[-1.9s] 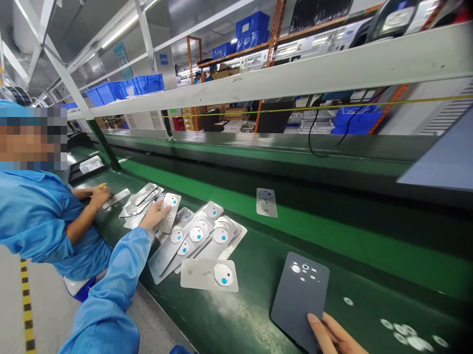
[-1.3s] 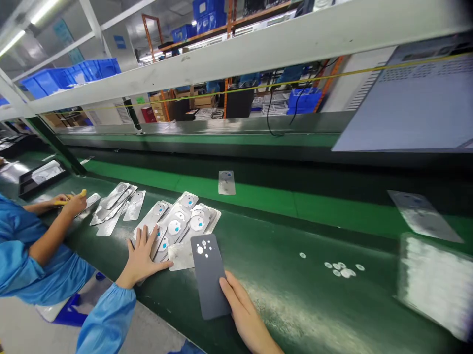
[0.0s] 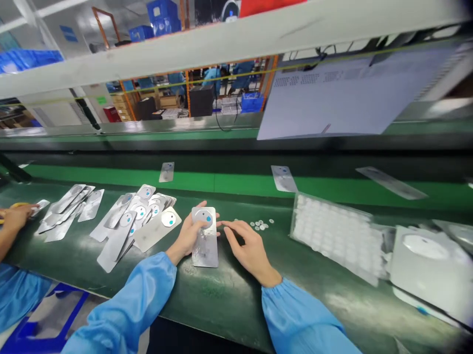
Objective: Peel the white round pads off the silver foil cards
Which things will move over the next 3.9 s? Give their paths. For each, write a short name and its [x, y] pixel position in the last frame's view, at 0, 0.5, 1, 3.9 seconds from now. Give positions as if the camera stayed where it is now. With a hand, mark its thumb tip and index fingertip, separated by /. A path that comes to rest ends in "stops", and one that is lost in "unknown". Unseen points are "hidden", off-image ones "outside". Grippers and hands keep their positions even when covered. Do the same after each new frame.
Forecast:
silver foil card with dark back: [205, 237] [211, 248] [213, 248] [227, 266]
silver foil card: [167, 171] [167, 171] [167, 171] [129, 210]
left hand: [211, 223]/[209, 206] [219, 230]/[219, 221] [214, 231]/[222, 222] [135, 212]/[123, 193]
right hand: [225, 231]/[218, 228] [224, 234]/[217, 226] [225, 234]/[218, 232] [223, 267]/[224, 276]

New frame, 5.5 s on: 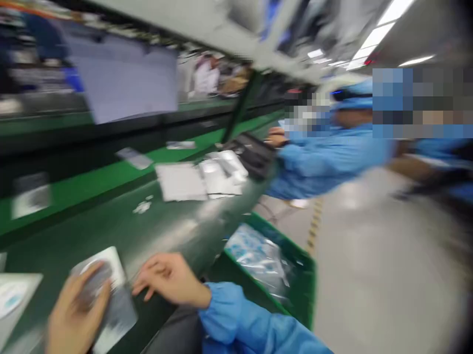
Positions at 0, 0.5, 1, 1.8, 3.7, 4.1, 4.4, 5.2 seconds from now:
silver foil card with dark back: [106, 298] [106, 315] [109, 309] [111, 310] outside stops
silver foil card: [31, 195] [31, 195] [31, 195] [31, 195] [71, 273] [62, 316] [74, 316] [82, 318]
small white round pad: hidden [112, 288] [111, 282] [102, 282] hidden hidden hidden hidden
left hand: [111, 281]/[107, 267] [108, 293]/[112, 282] [113, 293]/[108, 271] [100, 289]/[83, 261] [66, 251]/[64, 249] [72, 282]/[66, 259] [83, 278]/[83, 260] [90, 292]/[92, 263]
right hand: [134, 283]/[137, 286] [108, 288]/[115, 295] [109, 281]/[118, 286] [97, 283]/[110, 277] [78, 269]/[88, 280] [80, 309]/[110, 306] [96, 267]/[97, 282] [95, 278]/[86, 286]

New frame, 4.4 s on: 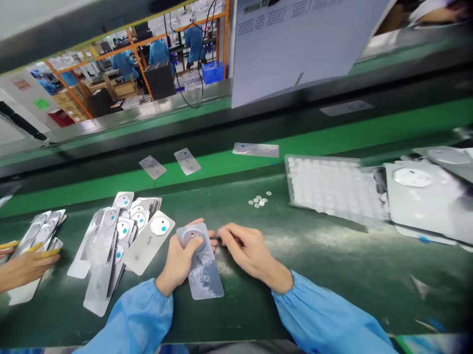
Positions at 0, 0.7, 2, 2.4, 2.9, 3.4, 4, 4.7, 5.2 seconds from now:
silver foil card: [200, 262] [207, 268] [205, 270] [198, 271] [198, 265] [204, 267] stops
left hand: [205, 236]/[201, 221] [206, 249]/[208, 227] [197, 234]/[203, 219] [193, 233]/[199, 218] [200, 239]/[198, 219] [215, 250]/[193, 215] [217, 250]/[217, 242] [217, 250]/[213, 227] [216, 251]/[202, 218]
right hand: [217, 234]/[213, 245] [212, 241]/[204, 242] [390, 266]/[383, 255] [247, 214]/[240, 214] outside/[245, 333] [233, 253]/[235, 260] [216, 243]/[217, 252] stops

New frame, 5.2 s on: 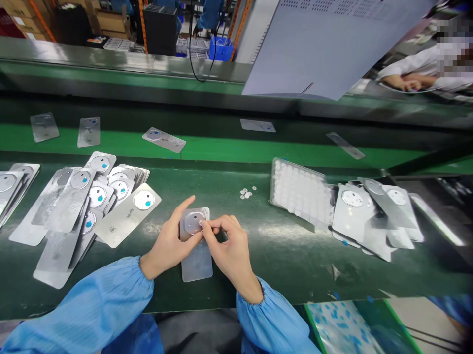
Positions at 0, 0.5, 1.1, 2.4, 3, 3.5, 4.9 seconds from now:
silver foil card: [196, 246] [203, 244] [172, 260] [147, 128] stops
silver foil card: [89, 131] [89, 131] [89, 131] [12, 106] [179, 246] [181, 252] [194, 248]
left hand: [203, 231]/[194, 198] [203, 231]/[179, 191] [200, 223]/[195, 209] [55, 112]/[52, 111] [190, 213]/[191, 208] [191, 228]/[199, 228] [194, 224]/[195, 210]
right hand: [205, 222]/[206, 233] [203, 222]/[217, 230] [191, 241]/[200, 238] [184, 174]/[188, 190] [200, 235]/[195, 243] [203, 237]/[194, 227] unknown

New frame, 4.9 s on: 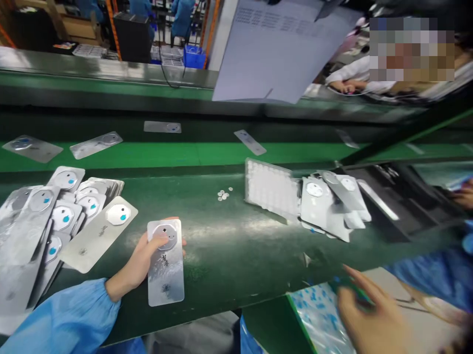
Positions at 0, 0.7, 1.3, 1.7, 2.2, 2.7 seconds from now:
silver foil card: [166, 263] [168, 256] [177, 266] [174, 261] stops
small white round pad: hidden hidden [192, 256] [185, 252] [177, 239] [174, 240]
left hand: [172, 234]/[176, 218] [167, 230]/[168, 216] [186, 258]/[190, 242] [187, 253]/[189, 248] [185, 256]/[160, 207] [182, 255]/[146, 206]

